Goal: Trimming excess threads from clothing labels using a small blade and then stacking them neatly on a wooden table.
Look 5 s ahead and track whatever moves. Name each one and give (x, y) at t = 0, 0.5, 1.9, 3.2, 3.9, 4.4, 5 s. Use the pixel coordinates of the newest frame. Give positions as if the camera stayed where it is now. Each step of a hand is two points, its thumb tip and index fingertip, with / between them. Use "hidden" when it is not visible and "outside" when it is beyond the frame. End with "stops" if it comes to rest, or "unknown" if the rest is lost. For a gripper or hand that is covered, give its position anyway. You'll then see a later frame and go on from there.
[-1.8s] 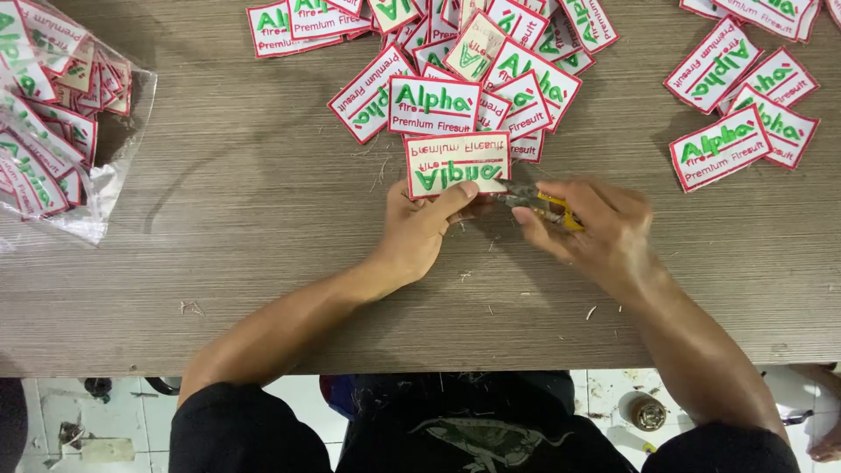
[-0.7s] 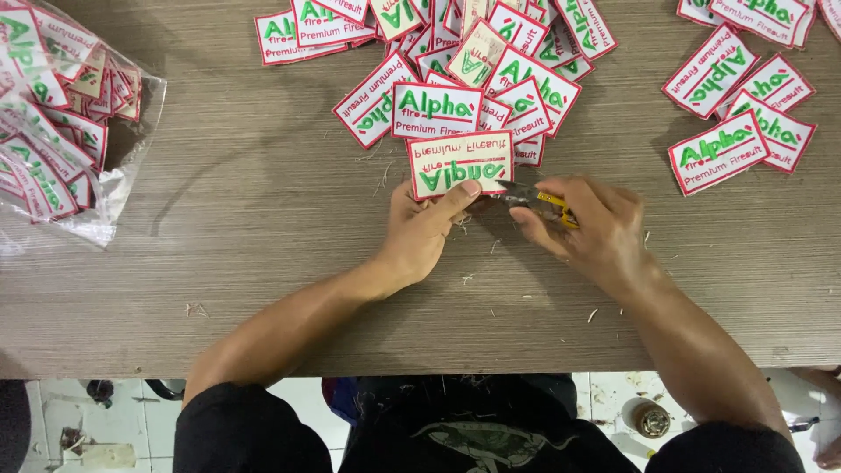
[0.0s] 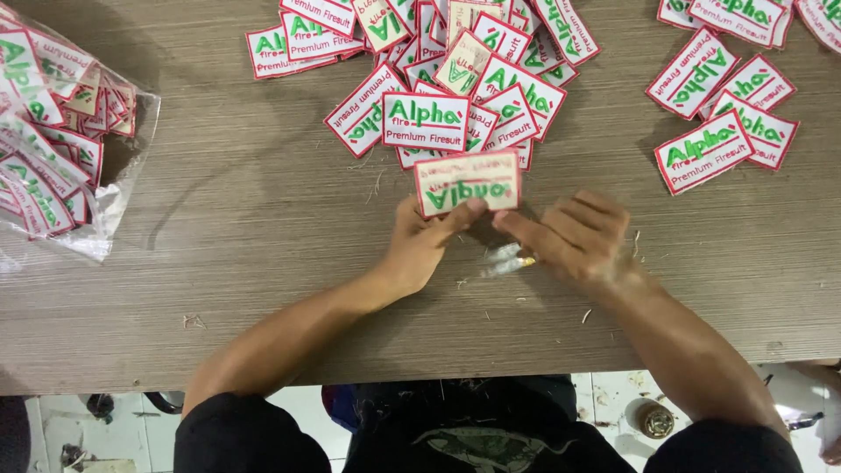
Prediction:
yellow-handled thread snips: (520, 259) (569, 202) (548, 201) (531, 206) (555, 207) (543, 201) (543, 201)
red-bordered Alpha label: (468, 184) (476, 192) (471, 205) (477, 209) (471, 184) (458, 185) (460, 186)
left hand: (492, 201)/(489, 191) (504, 213)/(493, 230) (481, 208)/(477, 222) (492, 207)/(494, 209) (506, 215)/(501, 207) (492, 208)/(482, 190) (493, 209)/(485, 190)
right hand: (519, 237)/(502, 216) (537, 179)/(535, 193) (540, 180)/(529, 210) (518, 200)/(521, 216) (523, 189)/(524, 212) (535, 194)/(532, 223) (536, 193)/(536, 221)

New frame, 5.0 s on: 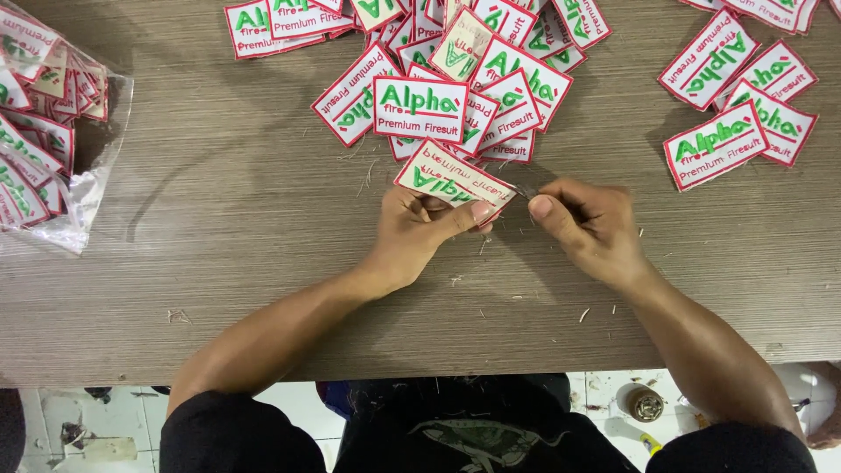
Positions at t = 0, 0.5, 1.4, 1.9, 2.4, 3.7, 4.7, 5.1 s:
red-bordered Alpha label: (456, 183) (458, 184) (461, 185) (455, 181) (480, 205) (496, 218) stops
left hand: (491, 209)/(483, 187) (494, 212)/(486, 190) (495, 214)/(488, 195) (493, 206)/(479, 188) (505, 236)/(499, 216) (485, 210)/(485, 183) (489, 217)/(492, 188) (484, 213)/(488, 191)
right hand: (537, 191)/(537, 220) (534, 194)/(534, 223) (531, 195)/(534, 222) (540, 189)/(541, 218) (528, 216)/(532, 200) (534, 204)/(556, 192) (519, 204)/(550, 190) (520, 206)/(544, 197)

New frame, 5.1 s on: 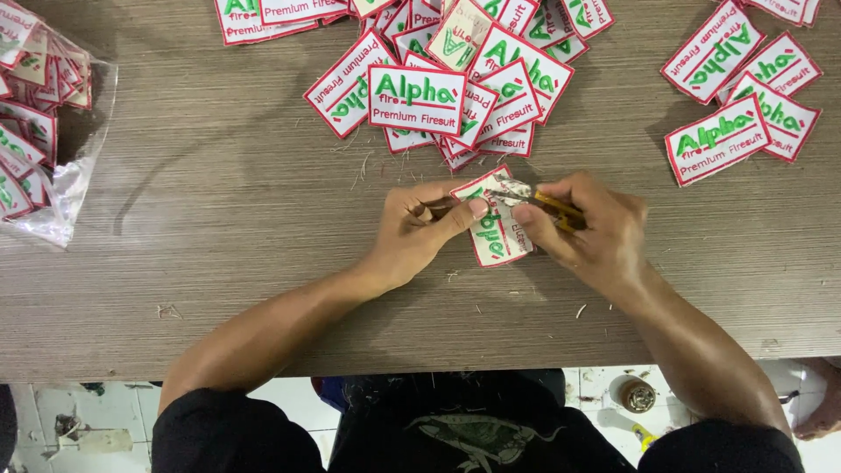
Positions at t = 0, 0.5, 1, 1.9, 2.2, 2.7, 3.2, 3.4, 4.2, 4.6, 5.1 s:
yellow-handled thread snips: (539, 202) (550, 200) (528, 230) (556, 186) (554, 205) (552, 207) (555, 210) (553, 211) (552, 214) (552, 196) (652, 146)
red-bordered Alpha label: (495, 217) (495, 215) (486, 229) (491, 219) (494, 224) (492, 226) (493, 228) (492, 230) (494, 234) (496, 232) (558, 166)
left hand: (481, 208)/(485, 185) (485, 204)/(490, 185) (493, 220)/(498, 181) (489, 211)/(493, 208) (495, 217)/(503, 208) (496, 219)/(502, 207) (496, 221)/(503, 217) (496, 222)/(503, 216) (495, 227)/(502, 214) (499, 225)/(506, 211) (478, 200)/(496, 220)
right hand: (519, 201)/(543, 192) (527, 205)/(550, 186) (507, 239)/(521, 227) (558, 181)/(545, 201) (529, 212)/(538, 207) (532, 212)/(537, 219) (529, 210)/(541, 223) (533, 211)/(541, 228) (525, 210)/(535, 231) (534, 201)/(538, 216) (621, 142)/(612, 160)

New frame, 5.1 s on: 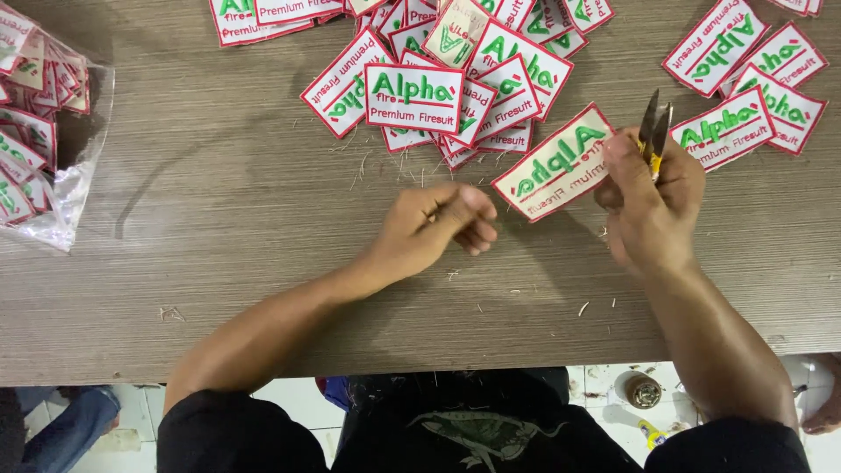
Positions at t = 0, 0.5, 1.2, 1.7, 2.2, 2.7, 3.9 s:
yellow-handled thread snips: (652, 142) (561, 198) (543, 206) (532, 207) (591, 178) (626, 153) (533, 215)
red-bordered Alpha label: (557, 163) (522, 151) (520, 146) (518, 147) (512, 185) (542, 168) (501, 234)
left hand: (476, 199)/(495, 218) (473, 189)/(484, 176) (472, 186)/(481, 170) (476, 187)/(485, 175) (494, 236)/(489, 175) (476, 226)/(476, 195) (491, 221)/(496, 225)
right hand: (620, 138)/(611, 156) (536, 206)/(569, 185) (522, 211)/(550, 190) (524, 208)/(549, 198) (554, 165)/(561, 178) (594, 146)/(586, 170) (525, 210)/(526, 231)

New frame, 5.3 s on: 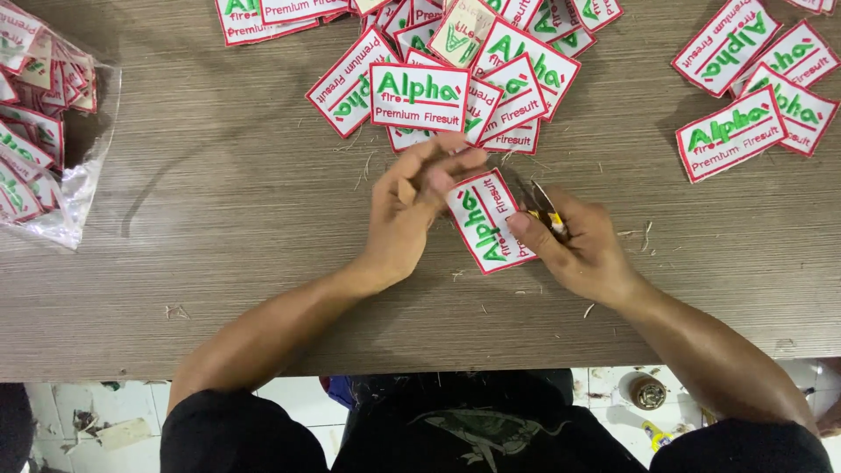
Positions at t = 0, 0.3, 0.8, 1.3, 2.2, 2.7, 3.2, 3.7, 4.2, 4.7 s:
yellow-handled thread snips: (548, 214) (552, 207) (595, 181) (565, 213) (561, 182) (540, 200) (541, 201) (557, 214) (582, 195) (580, 197)
red-bordered Alpha label: (491, 222) (496, 215) (537, 179) (512, 236) (508, 234) (514, 221) (512, 225) (512, 224) (528, 206) (522, 197)
left hand: (446, 172)/(463, 139) (404, 136)/(437, 123) (511, 296)/(514, 284) (489, 214)/(501, 200) (495, 213)/(492, 193) (494, 201)/(487, 193) (491, 203)/(485, 193) (485, 196)/(480, 188) (492, 199)/(493, 193) (513, 256)/(513, 206)
right hand: (518, 213)/(520, 224) (527, 204)/(529, 217) (564, 181)/(559, 189) (523, 218)/(532, 223) (580, 186)/(542, 195) (535, 194)/(538, 226) (534, 196)/(535, 225) (530, 212)/(540, 224) (552, 189)/(555, 206) (547, 187)/(551, 203)

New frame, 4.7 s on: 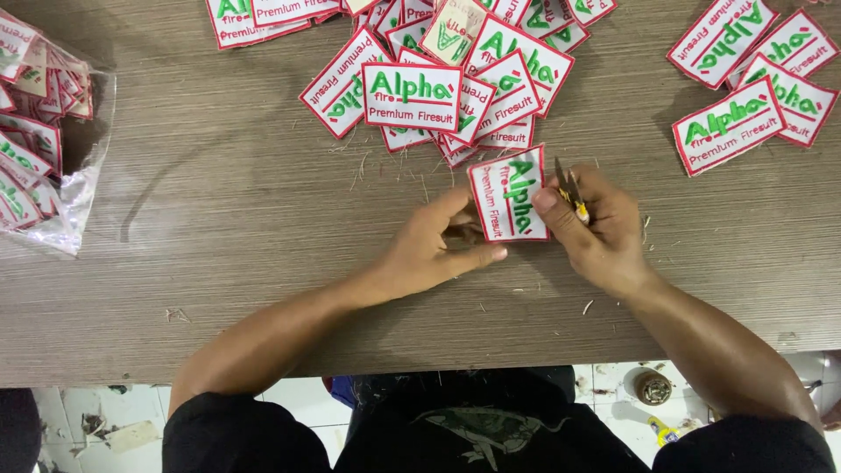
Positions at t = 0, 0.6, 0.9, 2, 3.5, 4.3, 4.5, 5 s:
yellow-handled thread snips: (573, 194) (578, 187) (593, 179) (571, 188) (635, 153) (651, 146) (683, 131) (653, 119)
red-bordered Alpha label: (510, 196) (513, 190) (528, 91) stops
red-bordered Alpha label: (346, 84) (346, 84) (346, 84) (354, 83) (548, 143) (570, 159) (598, 142) (576, 131)
red-bordered Alpha label: (411, 97) (411, 97) (411, 97) (411, 97) (411, 97) (411, 97) (411, 97) (480, 160)
left hand: (507, 255)/(507, 204) (504, 254)/(503, 207) (503, 254)/(507, 212) (438, 149)/(425, 89) (415, 140)/(431, 130) (464, 228)/(469, 239) (419, 147)/(387, 72) (508, 334)/(486, 234)
right hand: (540, 185)/(545, 200) (544, 183)/(545, 193) (556, 172)/(557, 126) (535, 179)/(524, 182) (579, 152)/(584, 178) (613, 142)/(610, 150) (644, 128)/(642, 126) (620, 118)/(615, 118)

